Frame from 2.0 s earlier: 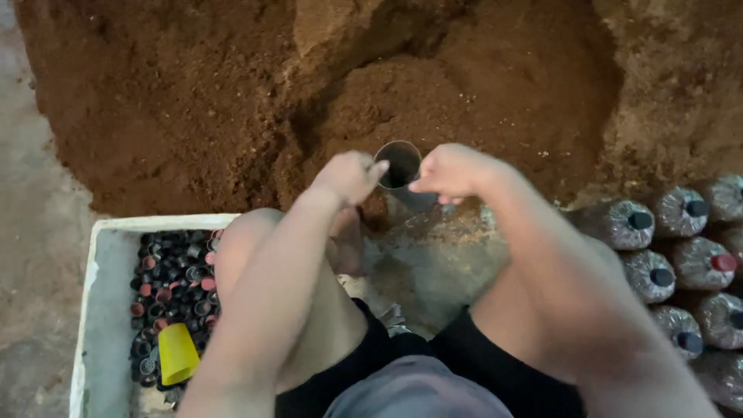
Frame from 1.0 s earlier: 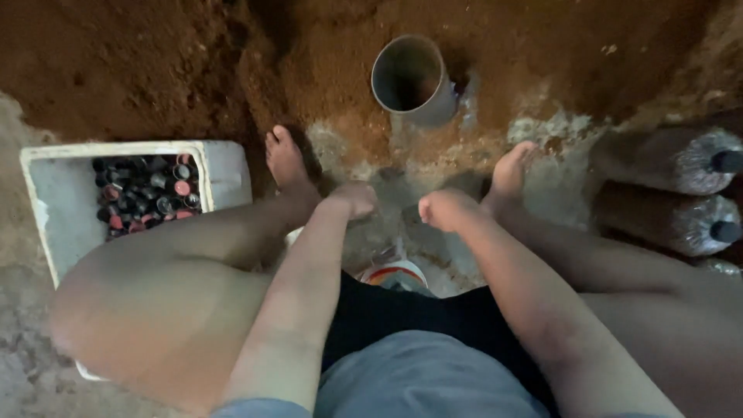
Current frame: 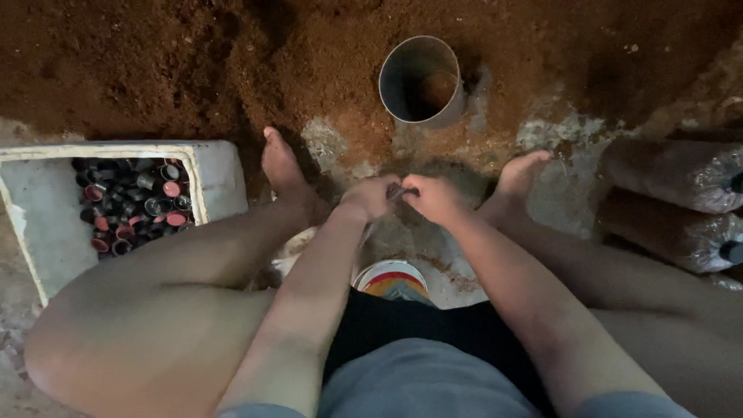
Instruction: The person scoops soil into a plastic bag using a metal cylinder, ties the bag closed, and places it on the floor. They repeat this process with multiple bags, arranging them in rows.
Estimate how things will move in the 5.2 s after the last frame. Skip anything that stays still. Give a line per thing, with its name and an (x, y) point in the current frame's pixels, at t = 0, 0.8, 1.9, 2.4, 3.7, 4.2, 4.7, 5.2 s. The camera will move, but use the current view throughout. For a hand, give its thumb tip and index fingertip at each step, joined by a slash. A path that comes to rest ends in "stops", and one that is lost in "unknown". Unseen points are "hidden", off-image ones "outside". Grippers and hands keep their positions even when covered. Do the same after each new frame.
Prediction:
clear plastic bag: hidden hidden hidden (414, 189) (422, 181) (415, 183) (414, 177) (425, 151)
stack of clear plastic bags: (311, 239) (309, 249) (313, 249) (312, 253) (365, 234) (329, 234) (327, 229) (374, 225)
left hand: (395, 203)/(401, 181) (391, 205)/(385, 207) (392, 209)/(391, 209) (391, 210)/(392, 209) (383, 193)/(380, 170) (410, 202)/(404, 182) (394, 197)/(390, 185) (381, 209)/(375, 202)
right hand: (407, 196)/(404, 186) (416, 183)/(424, 194) (412, 189)/(401, 171) (439, 175)/(439, 172) (474, 194)/(474, 185) (411, 196)/(425, 190) (409, 190)/(424, 185) (441, 174)/(459, 131)

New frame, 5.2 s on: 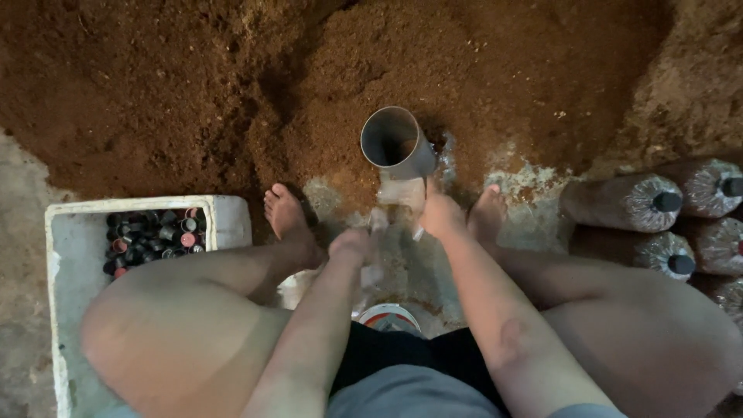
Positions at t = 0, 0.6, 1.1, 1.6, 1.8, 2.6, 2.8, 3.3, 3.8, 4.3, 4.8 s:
clear plastic bag: (405, 195) (405, 194) (394, 207) (386, 214) (384, 213) (384, 207) (362, 186) (347, 185) (342, 168) (329, 145) (333, 150)
stack of clear plastic bags: (366, 261) (328, 284) (325, 284) (314, 284) (367, 262) (368, 273) stops
left hand: (371, 247)/(366, 243) (386, 272)/(385, 266) (384, 277)/(383, 279) (377, 282)/(369, 276) (378, 269)/(367, 259) (391, 196)/(363, 202) (360, 194)/(350, 193) (356, 194)/(355, 199) (344, 173)/(352, 176) (337, 148)/(331, 156) (329, 138)/(326, 135)
right hand: (420, 212)/(432, 178) (435, 216)/(431, 205) (422, 219)/(422, 226) (415, 228)/(415, 236) (410, 228)/(412, 236) (395, 221)/(387, 210) (388, 218)/(386, 209) (382, 218)/(390, 196) (359, 201)/(364, 190) (340, 197)/(337, 189) (342, 146)/(358, 152)

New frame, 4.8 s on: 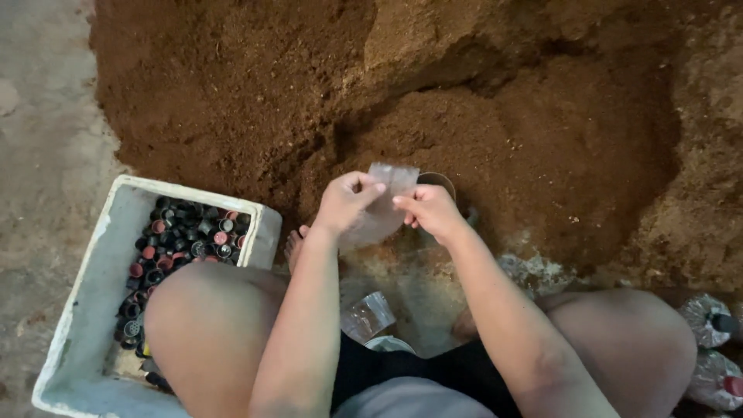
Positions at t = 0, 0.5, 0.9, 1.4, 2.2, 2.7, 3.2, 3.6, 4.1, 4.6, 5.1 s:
gray metal cylinder: (438, 186) (438, 186) (438, 186) (438, 186) (438, 186) (438, 186) (438, 186) (438, 186) (449, 220) (434, 204) (411, 213)
clear plastic bag: (383, 200) (400, 174) (408, 176) (404, 179) (405, 167) (397, 183) (401, 172) (394, 174) (397, 179) (384, 166) (345, 161)
left hand: (384, 189)/(381, 186) (394, 178)/(392, 179) (390, 177)/(400, 173) (397, 191)/(396, 173) (391, 163)/(386, 169) (383, 204)/(372, 193) (370, 160)/(369, 167) (374, 173)/(382, 182) (386, 182)/(396, 192) (374, 166)/(398, 176) (356, 177)/(333, 165)
right hand: (393, 198)/(403, 207) (422, 165)/(420, 165) (438, 167)/(431, 165) (421, 172)/(413, 171) (418, 173)/(426, 179) (427, 163)/(424, 161) (456, 144)/(460, 155) (474, 199)/(475, 222) (453, 193)/(453, 219) (446, 198)/(449, 182) (433, 188)/(441, 165)

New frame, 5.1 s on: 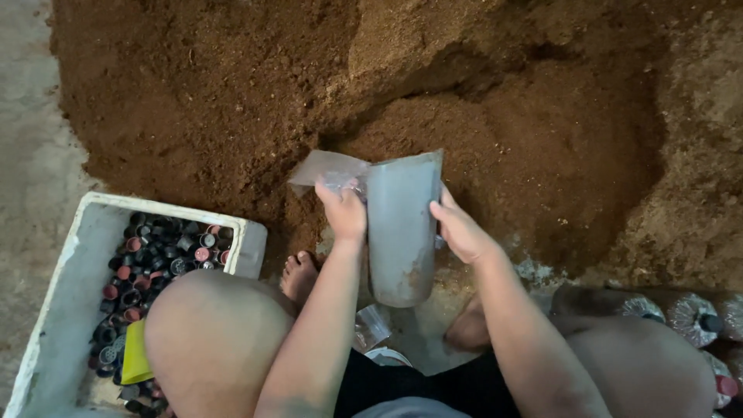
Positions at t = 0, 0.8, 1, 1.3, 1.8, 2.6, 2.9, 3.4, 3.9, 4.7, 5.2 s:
gray metal cylinder: (403, 229) (434, 211) (420, 219) (421, 227) (425, 224) (423, 243) (424, 227) (425, 226) (418, 218) (411, 229) (411, 231)
clear plastic bag: (331, 173) (352, 163) (345, 167) (359, 153) (359, 151) (377, 160) (374, 140) (381, 136) (375, 130) (363, 152) (370, 157)
left hand: (344, 189)/(319, 177) (367, 186)/(339, 166) (358, 181)/(329, 166) (369, 169)/(351, 156) (396, 153)/(371, 151) (421, 203)/(387, 162) (415, 198)/(378, 145) (414, 193)/(376, 141) (407, 183)/(365, 138) (407, 185)/(366, 150) (403, 191)/(359, 165)
right hand: (425, 202)/(432, 176) (410, 226)/(461, 157) (418, 227)/(439, 167) (417, 239)/(445, 166) (405, 229)/(447, 164) (416, 214)/(438, 170) (413, 212)/(439, 156) (413, 209)/(455, 146) (415, 194)/(447, 142) (413, 179)/(428, 159) (405, 188)/(430, 151)

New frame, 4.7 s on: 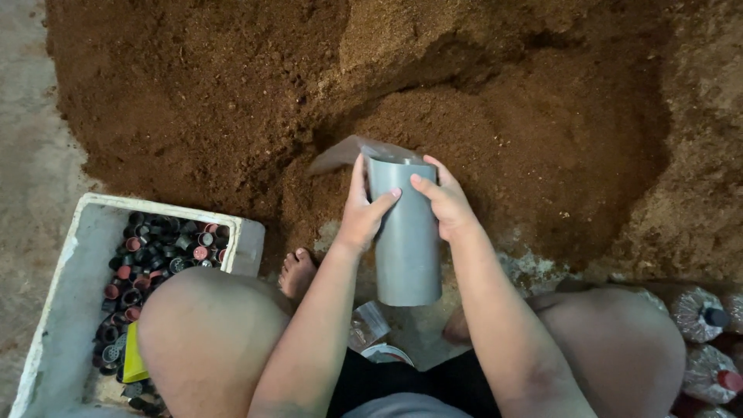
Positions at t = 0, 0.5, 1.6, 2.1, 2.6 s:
clear plastic bag: (358, 151) (364, 156) (369, 134) stops
left hand: (402, 184)/(361, 148) (398, 190)/(354, 164) (398, 197)/(339, 154) (401, 193)/(347, 152) (391, 195)/(344, 154)
right hand: (408, 177)/(425, 156) (400, 187)/(426, 148) (406, 186)/(430, 145) (406, 188)/(432, 146) (398, 190)/(431, 147)

